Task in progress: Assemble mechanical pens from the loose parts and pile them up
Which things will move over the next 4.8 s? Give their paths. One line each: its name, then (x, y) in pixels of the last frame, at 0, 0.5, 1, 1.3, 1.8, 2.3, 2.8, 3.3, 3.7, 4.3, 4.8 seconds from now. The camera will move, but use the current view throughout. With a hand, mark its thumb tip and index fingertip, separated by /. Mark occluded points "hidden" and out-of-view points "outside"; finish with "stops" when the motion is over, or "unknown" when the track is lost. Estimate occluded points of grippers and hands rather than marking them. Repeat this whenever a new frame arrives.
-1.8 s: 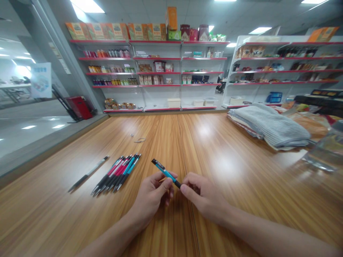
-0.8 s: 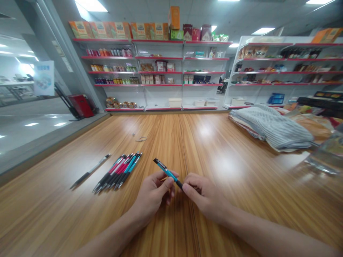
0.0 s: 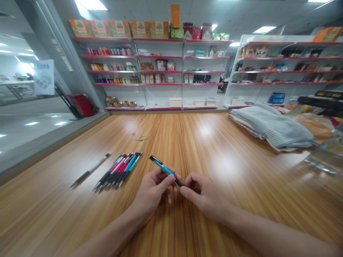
blue pen barrel: (162, 166) (158, 164) (147, 158) (175, 168) (166, 166) (153, 162) (148, 160) stops
black pen grip: (178, 183) (178, 185) (180, 183) (180, 182) (179, 184) (174, 172) (168, 168) (169, 170) stops
thin white pen refill: hidden (172, 179) (162, 176) (174, 199) (175, 195) (174, 185) (190, 177) (190, 185) (190, 185) (191, 198) (191, 198)
small metal pen tip: hidden hidden hidden hidden hidden (182, 176) (175, 171) (176, 173) stops
left hand: (175, 176)/(175, 172) (171, 173)/(170, 169) (161, 167)/(157, 162) (179, 181)/(182, 175) (175, 179)/(177, 177) (168, 171)/(169, 167) (164, 168)/(164, 164) (165, 169)/(165, 165) stops
right hand: (182, 189)/(186, 193) (182, 189)/(181, 192) (183, 189)/(182, 192) (183, 187)/(181, 189) (183, 190)/(185, 204) (182, 194)/(186, 201) (194, 188)/(198, 195) (193, 185)/(190, 187) (194, 182)/(189, 183) (197, 195)/(191, 200) (197, 195)/(191, 199)

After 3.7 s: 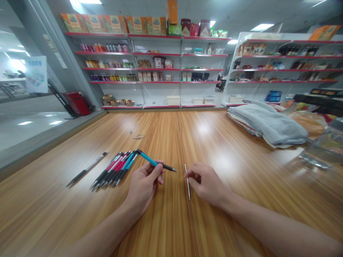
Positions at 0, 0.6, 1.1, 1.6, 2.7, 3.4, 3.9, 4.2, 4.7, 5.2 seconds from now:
blue pen barrel: (147, 158) (148, 158) (148, 158) (158, 163) (165, 193) (162, 192) (162, 192) (159, 188) (161, 187) (162, 190)
black pen grip: (167, 167) (167, 167) (168, 168) (176, 179) (183, 186) (183, 183) (183, 182) (180, 183) (181, 182) (181, 180)
thin white pen refill: (188, 182) (189, 194) stops
small metal pen tip: (175, 171) (175, 171) (176, 172) (183, 185) hidden hidden hidden hidden hidden (185, 179)
left hand: (163, 167)/(163, 163) (164, 167)/(163, 163) (164, 167)/(164, 163) (172, 175)/(173, 172) (179, 186)/(175, 202) (179, 184)/(175, 195) (177, 183)/(173, 199) (175, 180)/(174, 197) (176, 180)/(170, 198) (178, 180)/(175, 190)
right hand: (192, 179)/(187, 180) (195, 191)/(189, 196) (195, 191)/(189, 195) (186, 187)/(186, 186) (187, 180)/(198, 192) (187, 178)/(197, 191) (187, 177)/(193, 191) (187, 179)/(193, 190) (187, 179)/(192, 189) (186, 180)/(186, 185)

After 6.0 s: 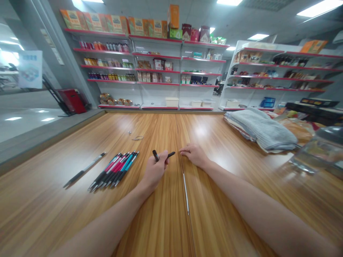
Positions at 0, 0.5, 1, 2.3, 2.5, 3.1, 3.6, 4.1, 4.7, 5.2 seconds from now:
blue pen barrel: (156, 156) (157, 157) (157, 157) (156, 157) (156, 157) (156, 157) (163, 159) (164, 165) stops
black pen grip: (171, 154) (173, 156) (173, 156) (172, 156) (173, 155) (172, 155) (177, 156) (176, 153) (185, 163) (183, 163)
left hand: (168, 152)/(169, 164) (169, 153)/(169, 165) (169, 153)/(168, 165) (169, 153)/(168, 165) (168, 153)/(168, 165) (168, 153)/(169, 164) (173, 157)/(173, 163) (175, 160)/(177, 163) stops
right hand: (182, 153)/(180, 152) (185, 151)/(181, 151) (181, 154)/(180, 154) (181, 153)/(179, 152) (182, 153)/(180, 152) (182, 153)/(180, 152) (176, 160)/(174, 159) (179, 153)/(178, 152) (182, 158)/(187, 161) (181, 155)/(187, 161)

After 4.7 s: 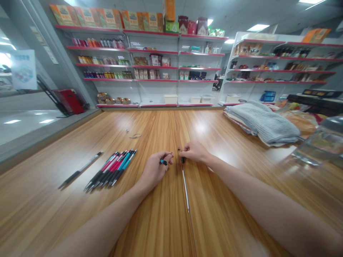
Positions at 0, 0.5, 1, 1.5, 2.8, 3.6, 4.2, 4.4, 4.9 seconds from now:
right hand: (181, 154)/(187, 157) (180, 151)/(186, 157) (181, 148)/(178, 147) (181, 148)/(178, 148) (185, 153)/(178, 155) (185, 152)/(179, 154) (185, 151)/(179, 148) (184, 152)/(177, 150) (184, 155)/(178, 155)

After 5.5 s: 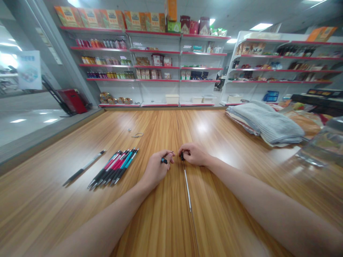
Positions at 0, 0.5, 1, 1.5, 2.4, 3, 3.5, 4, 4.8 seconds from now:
black pen grip: (182, 156) (182, 156) (182, 155) (183, 156) (184, 162) stops
thin white pen refill: (188, 190) (188, 190) (188, 190) (188, 190) (188, 190) (188, 190) (188, 191) (189, 194) (191, 204)
right hand: (186, 155)/(179, 155) (187, 154)/(180, 155) (187, 153)/(179, 152) (187, 155)/(180, 156) (189, 159)/(182, 161) (191, 162)/(182, 164) (192, 171)/(182, 172) (195, 191)/(189, 194) (197, 197)/(191, 204)

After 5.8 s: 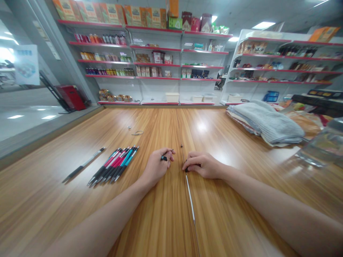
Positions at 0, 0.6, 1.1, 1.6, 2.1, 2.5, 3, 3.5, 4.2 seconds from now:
tiny pen spring: hidden hidden hidden (175, 153) (182, 151) stops
left hand: (173, 152)/(176, 155) (173, 152)/(176, 154) (173, 152)/(176, 154) (175, 155)/(178, 161) (176, 154)/(180, 158) (175, 153)/(179, 154) stops
right hand: (189, 168)/(184, 170) (190, 169)/(183, 174) (191, 169)/(183, 170) (176, 154)/(177, 154) (182, 151)/(183, 152) (184, 152)/(184, 153) (185, 152)/(183, 152) (185, 155)/(182, 152) (184, 152)/(183, 150)

